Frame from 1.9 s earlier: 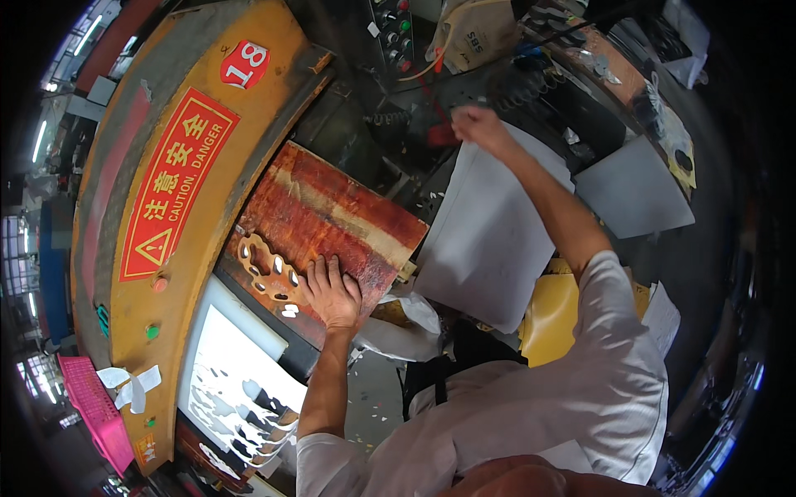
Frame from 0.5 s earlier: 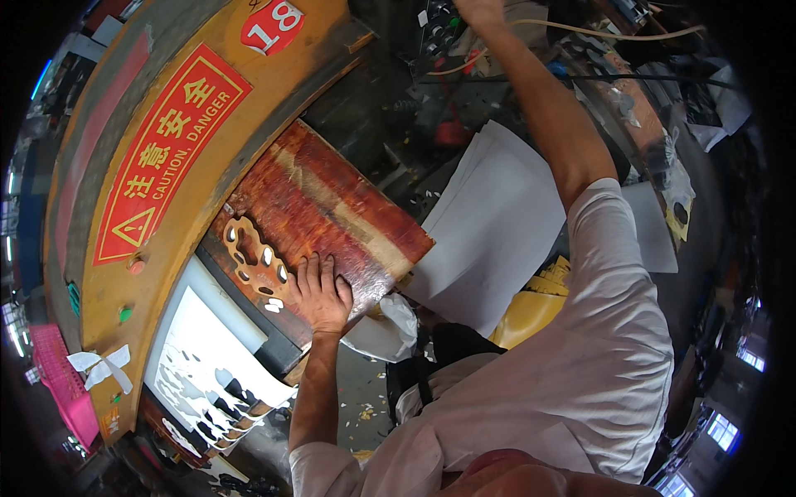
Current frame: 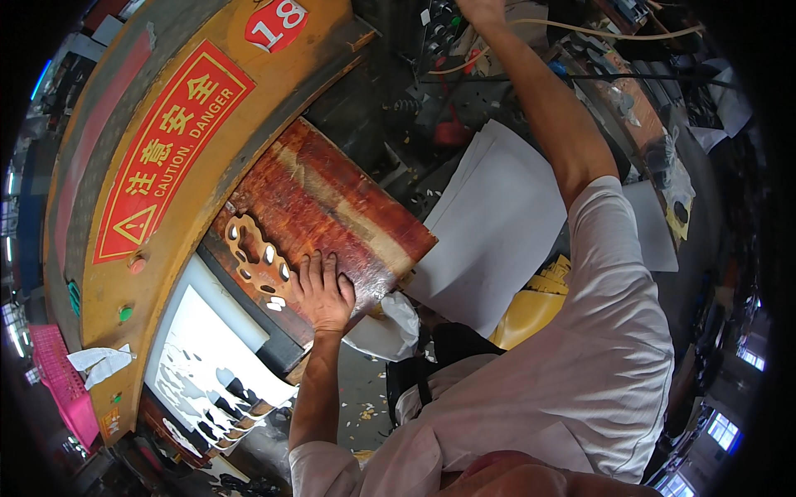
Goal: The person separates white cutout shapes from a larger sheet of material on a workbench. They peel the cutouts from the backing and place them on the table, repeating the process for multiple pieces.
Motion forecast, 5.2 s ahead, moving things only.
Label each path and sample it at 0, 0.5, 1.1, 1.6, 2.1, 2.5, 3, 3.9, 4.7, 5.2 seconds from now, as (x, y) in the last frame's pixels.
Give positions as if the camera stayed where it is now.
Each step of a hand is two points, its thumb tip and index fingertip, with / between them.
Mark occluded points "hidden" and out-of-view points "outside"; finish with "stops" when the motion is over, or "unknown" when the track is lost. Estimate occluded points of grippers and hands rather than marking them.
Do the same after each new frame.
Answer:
brown cutting die: (256, 256) (256, 256) (256, 256) (256, 256) (256, 256) (256, 256) (256, 256) (248, 215) (217, 314) (217, 314)
large white perforated sheet: (214, 370) (214, 370) (214, 370) (214, 370) (214, 370) (229, 366) (232, 352) (228, 357) (239, 354) (239, 354)
sliding wooden press table with cutting mat: (255, 311) (255, 311) (255, 311) (255, 311) (255, 311) (255, 311) (255, 311) (255, 311) (255, 311) (239, 310)
right hand: outside outside outside (402, 158)/(407, 138) (483, 321)/(481, 318) (336, 406)/(335, 400) (319, 359)/(319, 352) (238, 254)/(246, 213) (196, 340)/(186, 315) (268, 347)/(265, 327)

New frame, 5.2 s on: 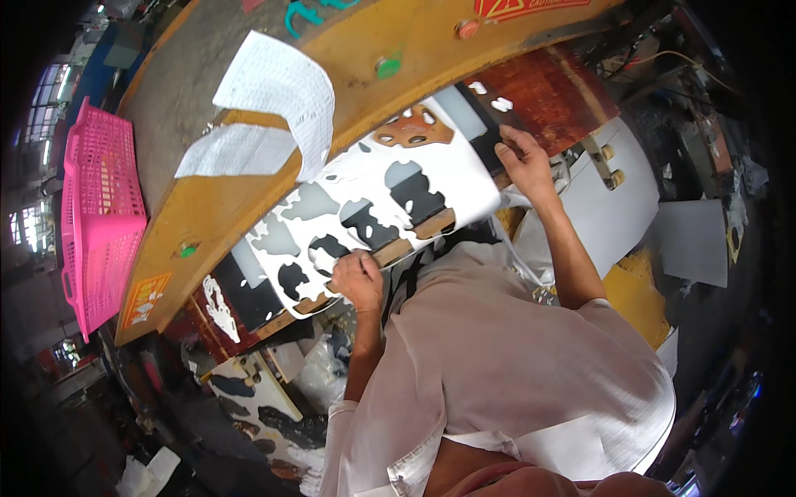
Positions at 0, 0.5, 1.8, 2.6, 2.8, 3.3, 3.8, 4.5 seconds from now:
sliding wooden press table with cutting mat: (373, 193) (391, 198) (403, 206) (396, 198) (397, 192) (397, 187) (398, 200) (417, 201)
left hand: (363, 255)/(360, 252) (363, 249)/(359, 244) (373, 249)/(368, 247) (374, 242)/(368, 241) (371, 242)/(366, 242) (377, 246)/(372, 247) (379, 244)/(374, 240) (369, 248)/(363, 247)
right hand: (496, 145)/(499, 126) (532, 164)/(536, 140) (510, 82)/(505, 98) (515, 70)/(531, 54) (498, 55)/(519, 41) (493, 40)/(496, 50) (443, 115)/(436, 125) (482, 174)/(487, 176)

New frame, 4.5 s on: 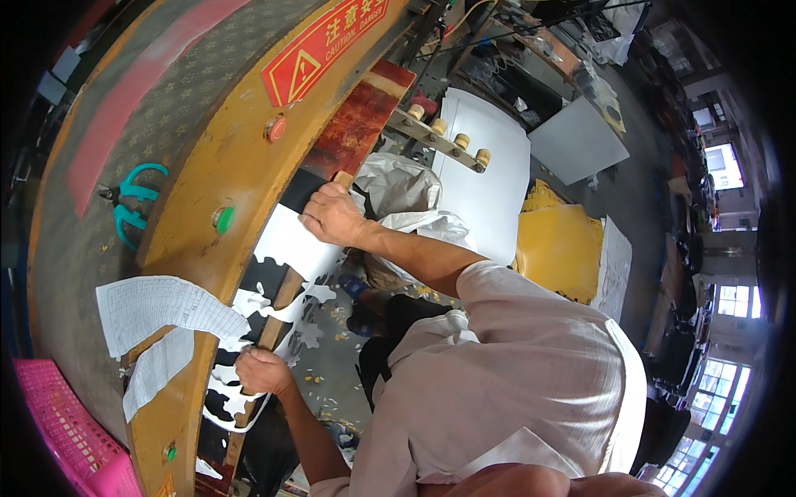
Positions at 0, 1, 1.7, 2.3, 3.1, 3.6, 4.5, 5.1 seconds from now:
brown cutting die: hidden (216, 228) (179, 212) (179, 211) (182, 210) (242, 145) (256, 145) (256, 145)
white cutout piece: hidden hidden hidden (165, 216) (149, 386) (135, 391) (127, 460) (139, 478)
sliding wooden press table with cutting mat: (280, 273) (247, 310) (199, 305) stops
left hand: (252, 347)/(249, 348) (258, 326)/(250, 326) (233, 261)/(226, 263) (218, 254)/(195, 237) (174, 404)/(178, 396) (154, 401)/(150, 394) (148, 464)/(145, 452) (182, 494)/(181, 483)
right hand: (306, 219)/(313, 218) (261, 238)/(243, 206) (189, 202)/(201, 204) (196, 190)/(196, 208) (208, 208)/(209, 196) (260, 156)/(259, 130) (153, 424)/(151, 393) (142, 425)/(140, 423)

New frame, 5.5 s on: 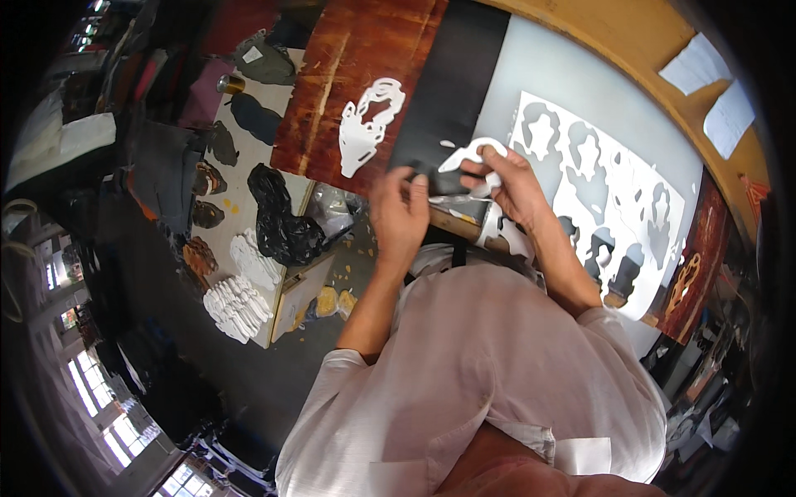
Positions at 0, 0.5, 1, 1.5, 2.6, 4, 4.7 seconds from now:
large white perforated sheet: (591, 205) (591, 205) (591, 205) (591, 205) (592, 206) (565, 204) (565, 204)
white cutout piece: (463, 171) (469, 180) (433, 159) (375, 126) (371, 132) stops
white cutout piece: (628, 195) (628, 195) (628, 195) (628, 195) (628, 195) (614, 181) (594, 141)
left hand: (421, 179)/(404, 169) (425, 183)/(411, 146) (413, 164)/(424, 163) (379, 174)/(353, 147) (487, 162)/(482, 178) (616, 244)/(622, 200) (593, 108)/(590, 126)
right hand: (486, 149)/(474, 151) (518, 137)/(505, 139) (477, 97)/(469, 103) (400, 100)/(411, 77) (659, 264)/(653, 259) (625, 228)/(622, 209) (626, 225)/(623, 215)

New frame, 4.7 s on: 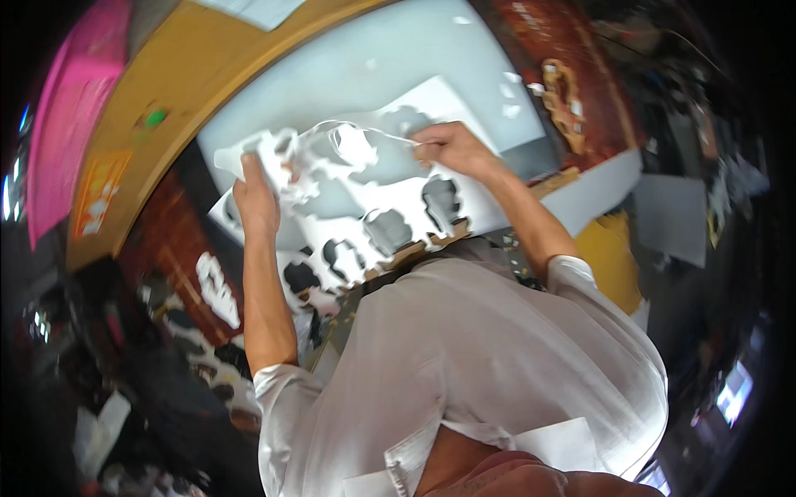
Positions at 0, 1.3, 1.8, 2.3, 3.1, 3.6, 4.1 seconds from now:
white cutout piece: (292, 155) (205, 260) (237, 254) (248, 260) (251, 254) (267, 256) hidden
left hand: (251, 150)/(278, 151) (178, 272)/(192, 245) (226, 267)/(247, 233) (229, 256)/(253, 227) (232, 258)/(256, 237) (263, 254)/(282, 236) (244, 284)/(245, 269)
right hand: (417, 153)/(411, 146) (328, 166)/(333, 139) (257, 276)/(265, 273) (278, 280)/(284, 279) (298, 250)/(300, 241) (308, 245)/(303, 233) (343, 200)/(334, 187)

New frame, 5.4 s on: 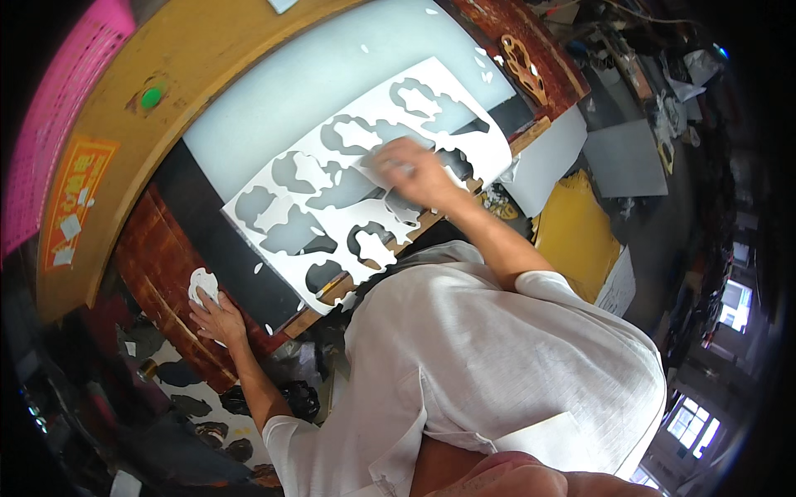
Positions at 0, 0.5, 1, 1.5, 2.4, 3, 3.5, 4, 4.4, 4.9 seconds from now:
brown cutting die: (524, 68) (524, 68) (524, 68) (524, 68) (524, 68) (524, 68) (514, 62) (471, 59) (394, 79) (403, 86)
large white perforated sheet: (367, 180) (379, 165) (354, 160) (355, 157) (360, 147) (367, 155) (369, 159) (343, 162) stops
white cutout piece: (204, 290) (220, 299) stops
left hand: (219, 292)/(194, 290) (271, 268)/(282, 278) (248, 254)/(233, 265) (407, 130)/(391, 106) (369, 107)/(356, 84) (292, 104)/(277, 98) (372, 105)/(331, 82) (350, 102)/(332, 88) (348, 108)/(338, 87) (352, 105)/(351, 80)
right hand: (390, 171)/(380, 162) (477, 93)/(465, 94) (377, 51)/(376, 45) (468, 53)/(469, 39) (475, 77)/(472, 83) (441, 81)/(438, 77) (507, 85)/(524, 60) (486, 90)/(480, 63) (415, 106)/(400, 79) (437, 114)/(431, 74)

